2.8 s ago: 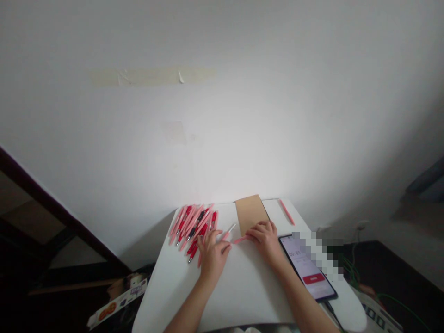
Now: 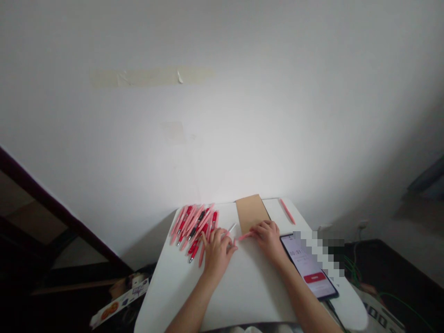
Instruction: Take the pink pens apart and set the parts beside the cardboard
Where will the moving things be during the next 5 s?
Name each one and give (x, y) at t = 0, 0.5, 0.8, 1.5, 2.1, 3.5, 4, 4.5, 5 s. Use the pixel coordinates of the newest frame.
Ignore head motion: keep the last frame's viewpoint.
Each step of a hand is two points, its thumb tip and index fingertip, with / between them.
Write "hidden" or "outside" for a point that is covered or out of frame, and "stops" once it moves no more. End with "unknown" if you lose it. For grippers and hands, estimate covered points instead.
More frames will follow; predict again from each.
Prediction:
pink pen upper barrel: (246, 236) (246, 237) (245, 238) (245, 238) (248, 235) (250, 250) stops
left hand: (235, 248)/(232, 246) (235, 247)/(233, 247) (234, 247)/(233, 246) (234, 247)/(233, 247) (234, 247)/(234, 245) (235, 247)/(236, 245) (237, 249)/(239, 246) (232, 246)/(234, 242) (222, 241)/(221, 237)
right hand: (252, 232)/(249, 231) (250, 233)/(248, 233) (251, 233)/(247, 234) (251, 235)/(247, 235) (254, 231)/(251, 230) (257, 239)/(248, 243) (257, 237)/(248, 240) (257, 232)/(249, 234) (254, 230)/(248, 228)

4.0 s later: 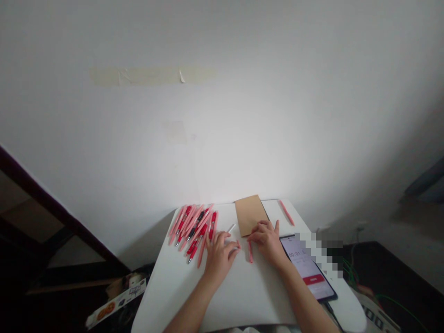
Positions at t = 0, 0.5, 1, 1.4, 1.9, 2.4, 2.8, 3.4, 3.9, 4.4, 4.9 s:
white pen refill: (231, 228) (231, 228) (230, 230) (231, 231) (234, 229) (240, 237) (240, 235) (241, 232) (242, 230) (244, 228) (244, 227)
left hand: (237, 250)/(239, 247) (232, 247)/(233, 243) (221, 242)/(221, 238) (221, 243)/(221, 241) (220, 240)/(221, 238) (224, 241)/(226, 238) (222, 240)/(224, 237) (215, 238)/(217, 234) (214, 237)/(215, 233) (213, 237)/(214, 235) (220, 242)/(218, 244)
right hand: (256, 238)/(247, 241) (256, 234)/(249, 235) (254, 232)/(247, 229) (255, 230)/(249, 228) (256, 230)/(251, 226) (251, 234)/(247, 232) (253, 233)/(250, 234) (255, 230)/(253, 230) (257, 229)/(254, 230) stops

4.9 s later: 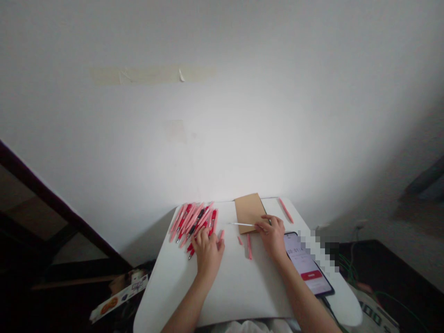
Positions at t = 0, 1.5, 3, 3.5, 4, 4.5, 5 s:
white pen refill: (243, 224) (239, 231) (244, 224) (240, 235) (240, 236) (232, 233) (231, 237)
left hand: (220, 238)/(217, 240) (222, 236)/(223, 233) (224, 241)/(225, 239) (228, 239)/(227, 231) (228, 241)/(230, 241) (225, 241)/(226, 244) (227, 247)/(228, 250)

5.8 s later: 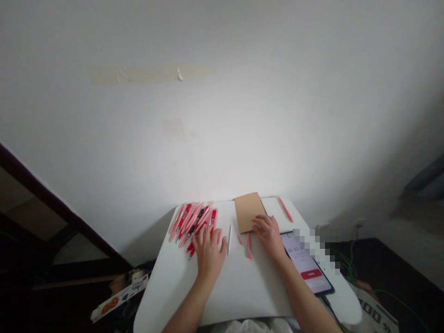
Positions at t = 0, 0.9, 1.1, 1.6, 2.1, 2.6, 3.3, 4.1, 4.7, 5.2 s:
left hand: (222, 238)/(221, 230) (225, 239)/(225, 232) (235, 243)/(236, 239) (237, 240)/(238, 240) (230, 234)/(231, 236) (228, 238)/(229, 239) (230, 239)/(230, 240) (232, 240)/(233, 241) (235, 242)/(236, 243) (235, 241)/(237, 242)
right hand: (255, 225)/(251, 221) (253, 228)/(250, 226) (251, 229)/(248, 228) (253, 234)/(249, 234) (250, 239)/(247, 240) (249, 247)/(245, 240) (247, 239)/(246, 235) (247, 234)/(246, 235) (245, 239)/(241, 238) (246, 241)/(241, 240)

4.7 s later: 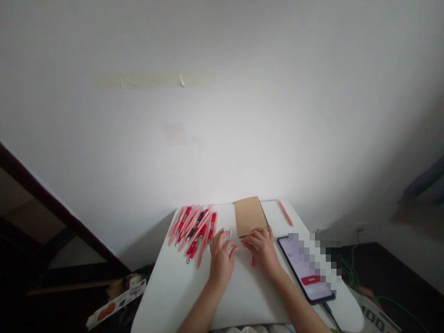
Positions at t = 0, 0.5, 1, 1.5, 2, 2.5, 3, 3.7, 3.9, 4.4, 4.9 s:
pink pen upper barrel: (253, 257) (253, 257) (253, 257) (253, 257) (253, 257) (253, 257) (253, 257) (253, 257) (253, 257) (252, 255) (246, 247)
right hand: (245, 243)/(241, 242) (246, 245)/(241, 244) (245, 244)/(243, 245) (246, 244)/(244, 244) (246, 243)/(244, 243) (246, 242)/(244, 243) (245, 242)/(244, 243) (246, 242)/(244, 243) (245, 244)/(243, 244) (258, 248)/(249, 247) (254, 245)/(250, 246)

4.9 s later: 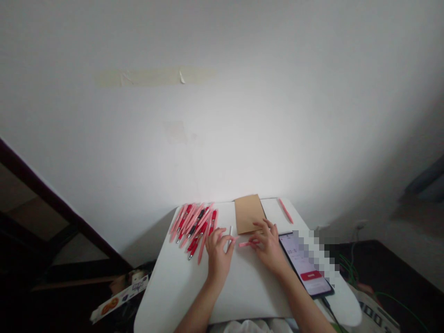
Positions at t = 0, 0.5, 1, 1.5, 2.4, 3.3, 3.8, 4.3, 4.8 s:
pink pen upper barrel: (246, 244) (247, 237) (246, 240) (246, 240) (251, 233) (251, 233) (246, 240) (246, 244) (246, 244)
left hand: (233, 239)/(233, 240) (233, 241)/(235, 240) (235, 242)/(237, 241) (236, 243)/(236, 242) (233, 242)/(230, 235) (229, 243)/(230, 238) (228, 244)/(227, 240) (228, 245)/(227, 245) (227, 245)/(227, 247)
right hand: (254, 242)/(250, 243) (257, 238)/(252, 237) (254, 239)/(249, 238) (251, 239)/(248, 238) (254, 235)/(252, 234) (252, 235)/(250, 232) (251, 241)/(244, 239) stops

